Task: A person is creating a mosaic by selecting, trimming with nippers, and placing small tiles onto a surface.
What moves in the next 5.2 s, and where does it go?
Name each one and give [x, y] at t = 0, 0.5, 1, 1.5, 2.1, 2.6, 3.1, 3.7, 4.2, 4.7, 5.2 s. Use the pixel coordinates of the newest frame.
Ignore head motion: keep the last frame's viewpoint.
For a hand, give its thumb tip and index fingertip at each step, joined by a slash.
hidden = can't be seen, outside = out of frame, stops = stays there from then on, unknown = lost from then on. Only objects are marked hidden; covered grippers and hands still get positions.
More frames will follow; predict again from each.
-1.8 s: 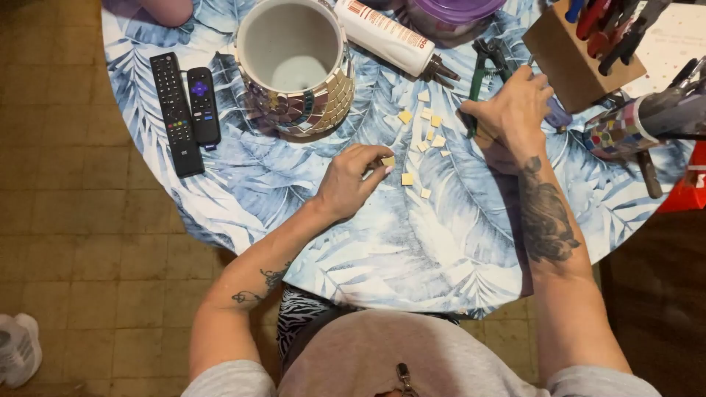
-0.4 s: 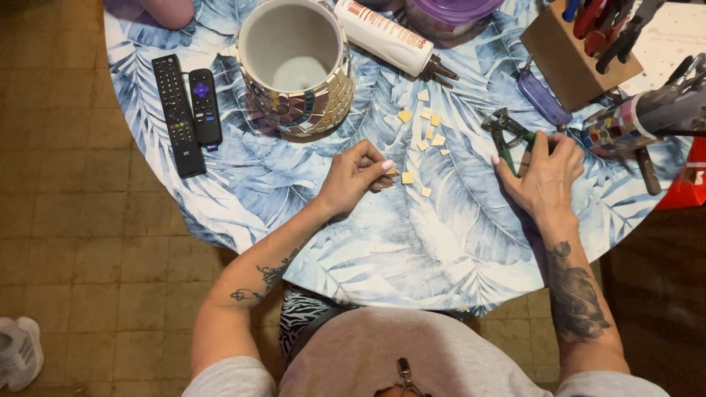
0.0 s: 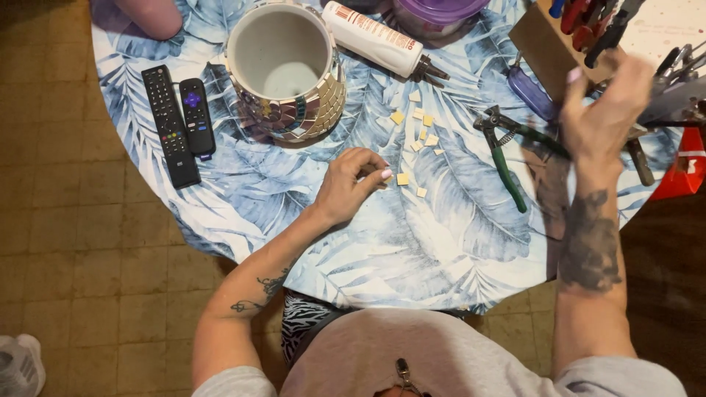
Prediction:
purple pistol-grip glass cutter: [531, 93] [531, 93] [524, 90] [474, 158] [435, 193] [433, 209] [416, 206] [419, 204] [430, 207] [417, 206] [415, 208]
small yellow mosaic tile: [385, 179] [375, 177] [376, 186] [376, 186] [376, 186] [376, 186] [376, 186] [382, 198] stops
left hand: [391, 172]/[384, 173] [383, 175]/[371, 176] [375, 175]/[373, 171] [375, 188]/[372, 175] [379, 189]/[386, 167] [379, 219]/[376, 181] [393, 238]/[372, 193] [398, 227]/[380, 185] [404, 211]/[401, 204] [393, 241]/[372, 191] [394, 241]/[377, 191]
right hand: [584, 68]/[605, 57] [692, 37]/[676, 28] [530, 98]/[537, 79] [478, 177]/[483, 151] [430, 201]/[430, 179] [426, 214]/[425, 196] [415, 215]/[416, 203] [416, 215]/[412, 205] [423, 218]/[417, 202] [414, 218]/[418, 206] [413, 218]/[417, 210]

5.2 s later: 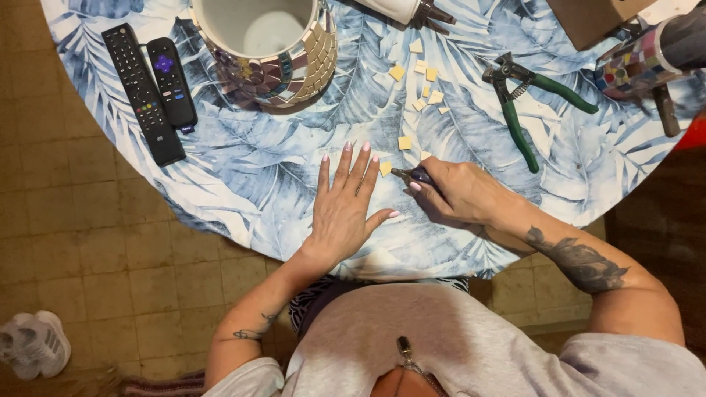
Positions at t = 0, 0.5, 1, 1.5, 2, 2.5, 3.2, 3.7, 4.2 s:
purple pistol-grip glass cutter: [420, 175] [419, 176] [411, 175] [411, 175] [436, 162] [506, 83] [524, 103] stops
translucent gray-blue glass cutter: hidden hidden hidden hidden hidden hidden outside [675, 75] [624, 126]
left hand: [398, 211]/[377, 158] [399, 214]/[377, 160] [396, 214]/[378, 162] [395, 216]/[378, 163] [395, 203]/[382, 159] [395, 175]/[401, 166] [398, 189]/[385, 186] [400, 187]/[390, 182] [497, 203]/[500, 132]
right hand: [418, 185]/[422, 176] [416, 185]/[420, 181] [410, 187]/[421, 182] [413, 187]/[423, 182] [438, 174]/[446, 159] [502, 94]/[536, 64] outside unknown

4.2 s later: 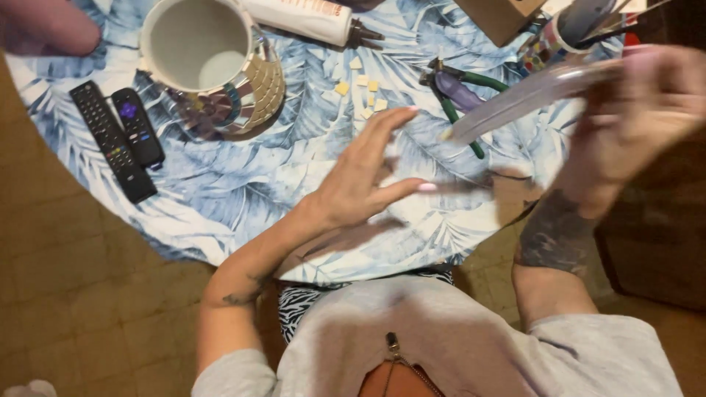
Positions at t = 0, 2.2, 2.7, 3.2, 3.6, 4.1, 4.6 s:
translucent gray-blue glass cutter: [524, 97] [396, 56] stops
clear yellowish glass cutter: hidden hidden [394, 176] [384, 184] [394, 182] [374, 187] [376, 186]
left hand: [426, 179]/[420, 118] [393, 100]/[387, 94] [392, 85]/[379, 63] [349, 215]/[324, 187] [348, 202]/[335, 162] [339, 199]/[333, 183] [351, 222]/[322, 184]
right hand: [633, 65]/[637, 53] [665, 115]/[634, 111] [394, 180]/[391, 166] [386, 196]/[383, 182] [394, 191]/[392, 179] [374, 197]/[373, 183] [377, 195]/[377, 181]

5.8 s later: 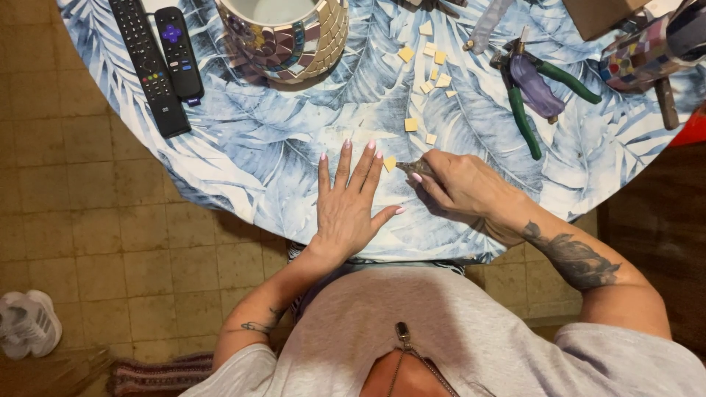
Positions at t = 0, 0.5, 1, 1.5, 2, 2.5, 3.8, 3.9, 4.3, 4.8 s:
clear yellowish glass cutter: [421, 169] [421, 169] [419, 169] [417, 170] [414, 168] [414, 168] [408, 167] [407, 165] [405, 167] [402, 167]
right hand: [422, 178]/[425, 171] [423, 178]/[426, 171] [421, 180]/[426, 171] [420, 177]/[427, 172] [418, 180]/[427, 168] [416, 180]/[427, 169] [410, 176]/[423, 170] stops

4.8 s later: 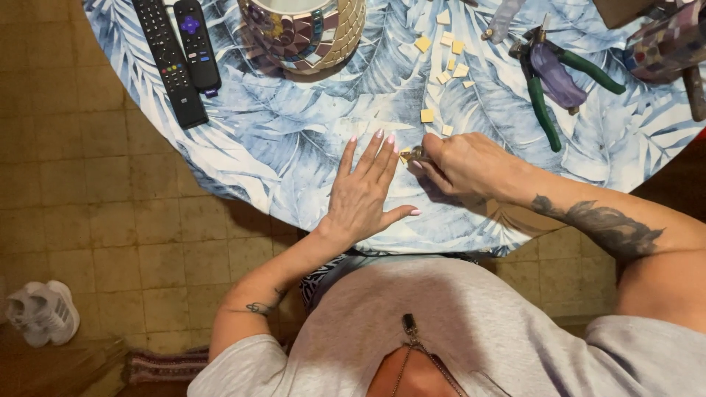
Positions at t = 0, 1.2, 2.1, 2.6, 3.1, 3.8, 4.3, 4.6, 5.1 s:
purple pistol-grip glass cutter: [556, 76] [556, 76] [555, 64] [589, 103] stops
clear yellowish glass cutter: [420, 156] [447, 154] [508, 113] stops
small yellow mosaic tile: [404, 158] hidden [423, 146] [414, 127] [407, 128] [406, 111] [431, 109] stops
left hand: [421, 212]/[397, 152] [413, 192]/[395, 147] [421, 153]/[421, 139] [410, 133]/[408, 118] [405, 138]/[401, 121] [404, 122]/[404, 104] [424, 121]/[428, 99] stops
right hand: [423, 165]/[433, 159] [467, 161]/[471, 139] [541, 81]/[567, 63] outside unknown

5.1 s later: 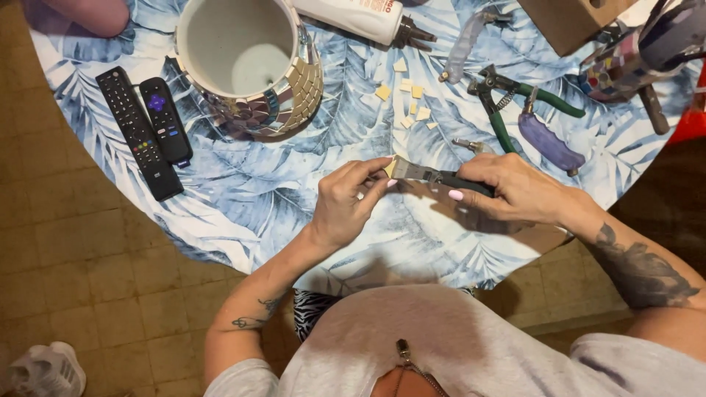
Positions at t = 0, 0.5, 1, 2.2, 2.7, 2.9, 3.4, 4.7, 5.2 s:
black-handled running pliers: [441, 178] [436, 172] [437, 172] [424, 169] [426, 160] [426, 159] [432, 169] [530, 129] [530, 129]
small yellow mosaic tile: [390, 168] [384, 163] [385, 165] [375, 160] [376, 160] [377, 160] [378, 160] [390, 147] hidden
left hand: [390, 179]/[389, 161] [384, 174]/[382, 156] [381, 172]/[380, 152] [368, 153]/[369, 170] [367, 151]/[370, 168] [366, 151]/[369, 168] [368, 151]/[370, 169] [388, 154]/[380, 147] [256, 115]/[241, 78]
right hand: [456, 196]/[467, 194] [449, 188]/[464, 188] [450, 187]/[464, 187] [445, 184]/[451, 165] [459, 179]/[457, 164] [458, 175]/[454, 166] [460, 191]/[468, 182] [400, 143]/[396, 136] [364, 195]/[361, 198]

